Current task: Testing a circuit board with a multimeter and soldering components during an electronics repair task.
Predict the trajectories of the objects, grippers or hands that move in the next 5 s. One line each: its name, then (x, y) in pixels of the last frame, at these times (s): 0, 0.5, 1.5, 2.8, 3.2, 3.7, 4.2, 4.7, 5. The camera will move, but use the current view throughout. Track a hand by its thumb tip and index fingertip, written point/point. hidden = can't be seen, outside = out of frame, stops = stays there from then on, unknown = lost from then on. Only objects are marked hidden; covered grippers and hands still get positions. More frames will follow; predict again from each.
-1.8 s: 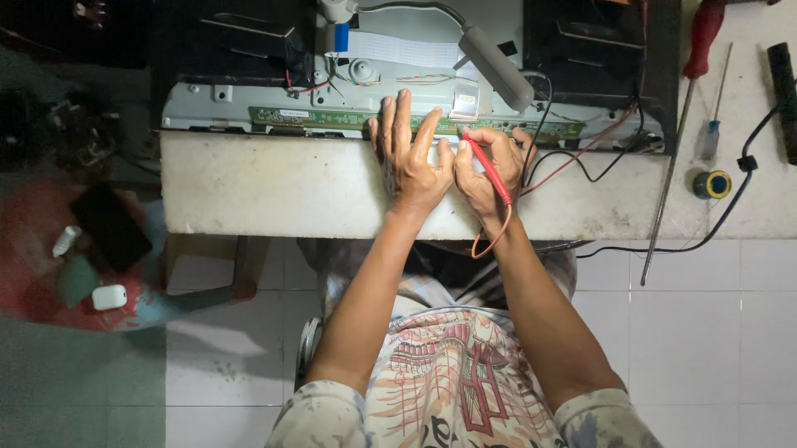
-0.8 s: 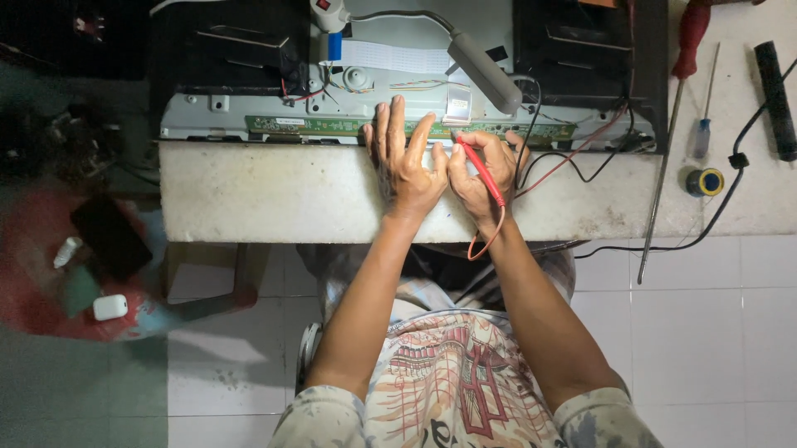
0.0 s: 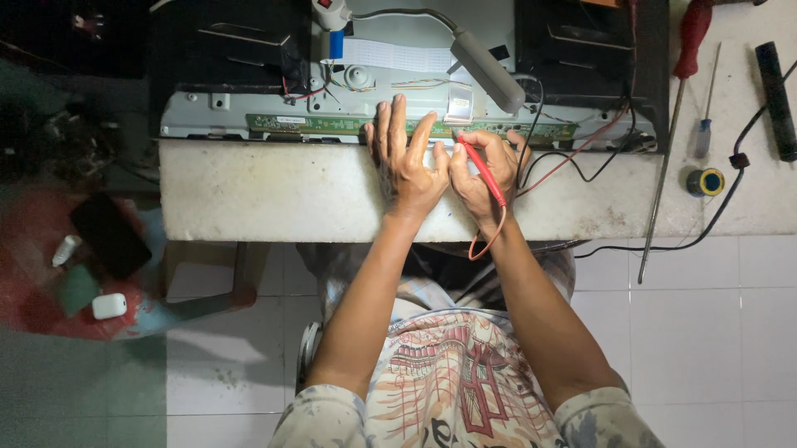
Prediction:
red multimeter probe: (482, 171) (482, 171) (481, 171) (616, 102) (559, 53) (526, 86) (559, 61) (565, 51) (565, 52)
black multimeter probe: hidden hidden hidden (515, 67) (452, 191) (473, 191) (422, 171) stops
left hand: (437, 143)/(434, 114) (438, 142)/(435, 114) (438, 141)/(435, 115) (510, 76)/(507, 75) (456, 181)/(459, 171) (455, 180)/(468, 171) (433, 160)/(430, 156) (443, 157)/(440, 143) (441, 156)/(442, 142)
right hand: (456, 144)/(462, 136) (455, 145)/(462, 138) (456, 146)/(460, 137) (597, 88)/(597, 98) (536, 52)/(548, 47) (512, 90)/(504, 75) (533, 62)/(514, 62) (532, 61)/(534, 54) (532, 63)/(532, 57)

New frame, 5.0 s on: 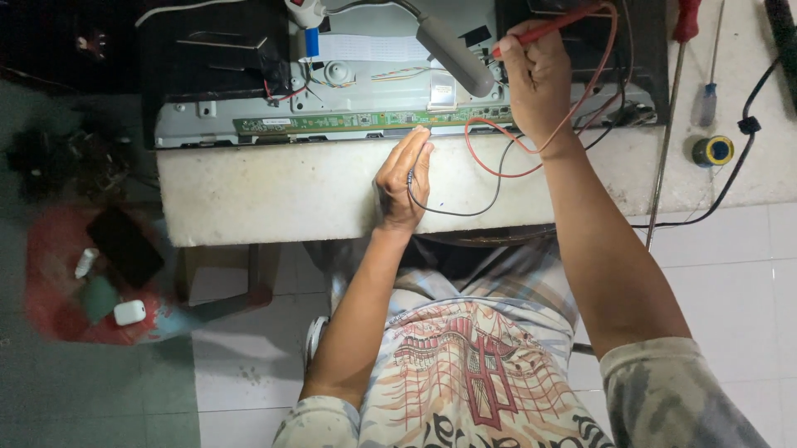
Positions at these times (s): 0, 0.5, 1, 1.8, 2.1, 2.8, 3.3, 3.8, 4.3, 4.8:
black multimeter probe: (413, 168) (414, 168) (415, 169) (420, 162) (429, 173) (443, 164) (443, 165) (435, 165) stops
left hand: (427, 147)/(426, 133) (426, 147)/(426, 134) (426, 147)/(427, 134) (431, 152)/(430, 137) (446, 152)/(450, 137) (457, 144)/(460, 127) (456, 143)/(458, 127) (448, 142)/(450, 127) stops

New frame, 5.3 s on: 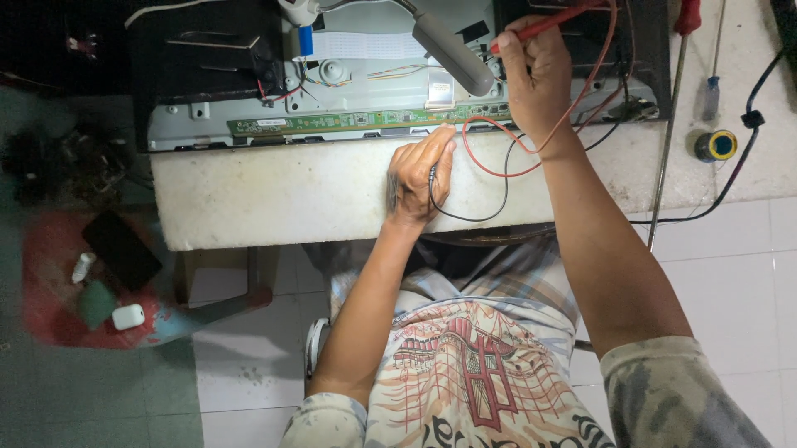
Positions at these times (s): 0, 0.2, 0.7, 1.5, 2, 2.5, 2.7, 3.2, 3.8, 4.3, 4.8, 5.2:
red multimeter probe: (542, 25) (541, 25) (542, 25) (557, 66) (462, 169) (467, 186) (469, 192) (433, 202) (440, 203) (440, 203) (438, 202) (425, 198)
black multimeter probe: (435, 167) (434, 167) (433, 166) (429, 159) (479, 182) (485, 213) (500, 237) (548, 168) (535, 48) (508, 43) (503, 47) (499, 50)
left hand: (448, 145)/(454, 131) (449, 145)/(454, 131) (449, 143)/(453, 128) (445, 149)/(440, 132) (490, 204)/(493, 171) (483, 216)/(486, 173) (473, 234)/(487, 194) (445, 193)/(449, 182) (451, 191)/(450, 180) (450, 190)/(450, 179) (451, 189)/(451, 175) (445, 186)/(442, 167)
right hand: (507, 39)/(509, 34) (508, 39)/(510, 32) (507, 39)/(509, 34) (527, 58)/(516, 59) (483, 193)/(467, 191) (501, 197)/(482, 204) (500, 223)/(484, 234) (553, 155)/(563, 110) (519, 36)/(508, 45) (506, 25)/(498, 39) (512, 124)/(514, 115) (517, 156)/(516, 151)

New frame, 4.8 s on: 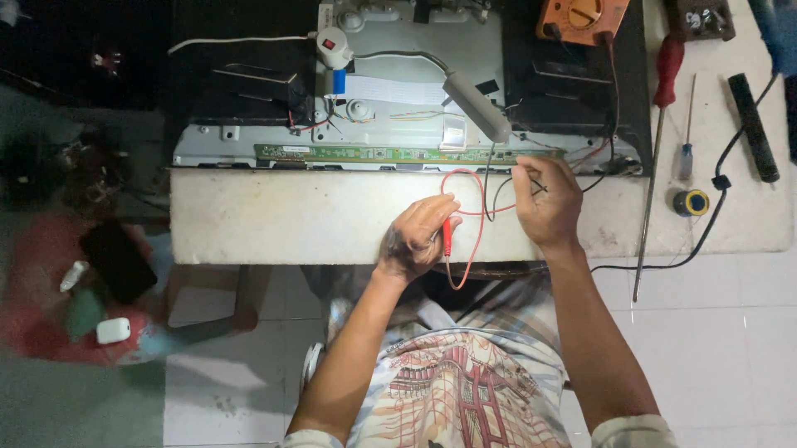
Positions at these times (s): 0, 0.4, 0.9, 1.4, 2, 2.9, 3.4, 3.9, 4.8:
red multimeter probe: (447, 231) (435, 227) (433, 226) (437, 207) (432, 200) (436, 200) (434, 198) (438, 195) (434, 202)
blue-handled soldering iron: (765, 21) hidden hidden hidden hidden hidden hidden hidden (545, 220)
left hand: (459, 221)/(460, 208) (455, 218)/(453, 200) (450, 211)/(448, 194) (456, 194)/(456, 175) (449, 189)/(452, 174) (449, 186)/(448, 174) (452, 181)/(451, 172) (452, 182)/(453, 172) (450, 190)/(450, 180)
right hand: (517, 167)/(519, 159) (520, 196)/(520, 191) (500, 208)/(506, 196) (469, 177)/(469, 178) (468, 185)/(469, 182) (728, 79)/(737, 76) unknown

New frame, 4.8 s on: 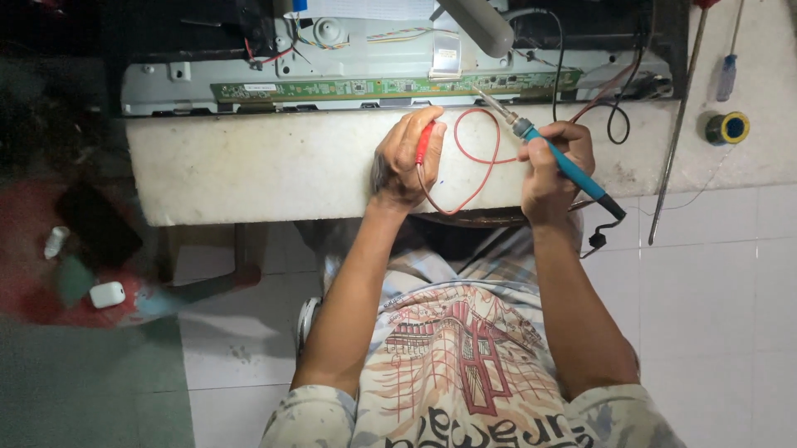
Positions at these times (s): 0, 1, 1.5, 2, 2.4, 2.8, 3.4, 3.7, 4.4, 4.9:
blue-handled soldering iron: (553, 156) (526, 160) (522, 163) (519, 167) (523, 176) (517, 173) stops
right hand: (538, 138)/(545, 137) (511, 143)/(521, 142) (505, 145)/(515, 143) (501, 147)/(513, 144) (509, 155)/(517, 150) (501, 152)/(510, 149) (496, 153)/(506, 150) stops

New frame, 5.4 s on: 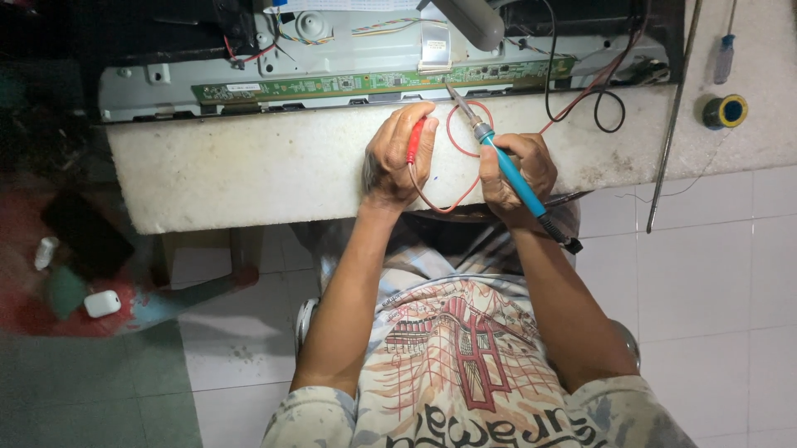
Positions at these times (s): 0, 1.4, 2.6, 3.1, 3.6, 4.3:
blue-handled soldering iron: (508, 169) (508, 167) outside outside hidden hidden
right hand: (485, 147)/(497, 144) (491, 151)/(503, 150) outside outside (554, 85)/(554, 91) (540, 69)/(537, 78)

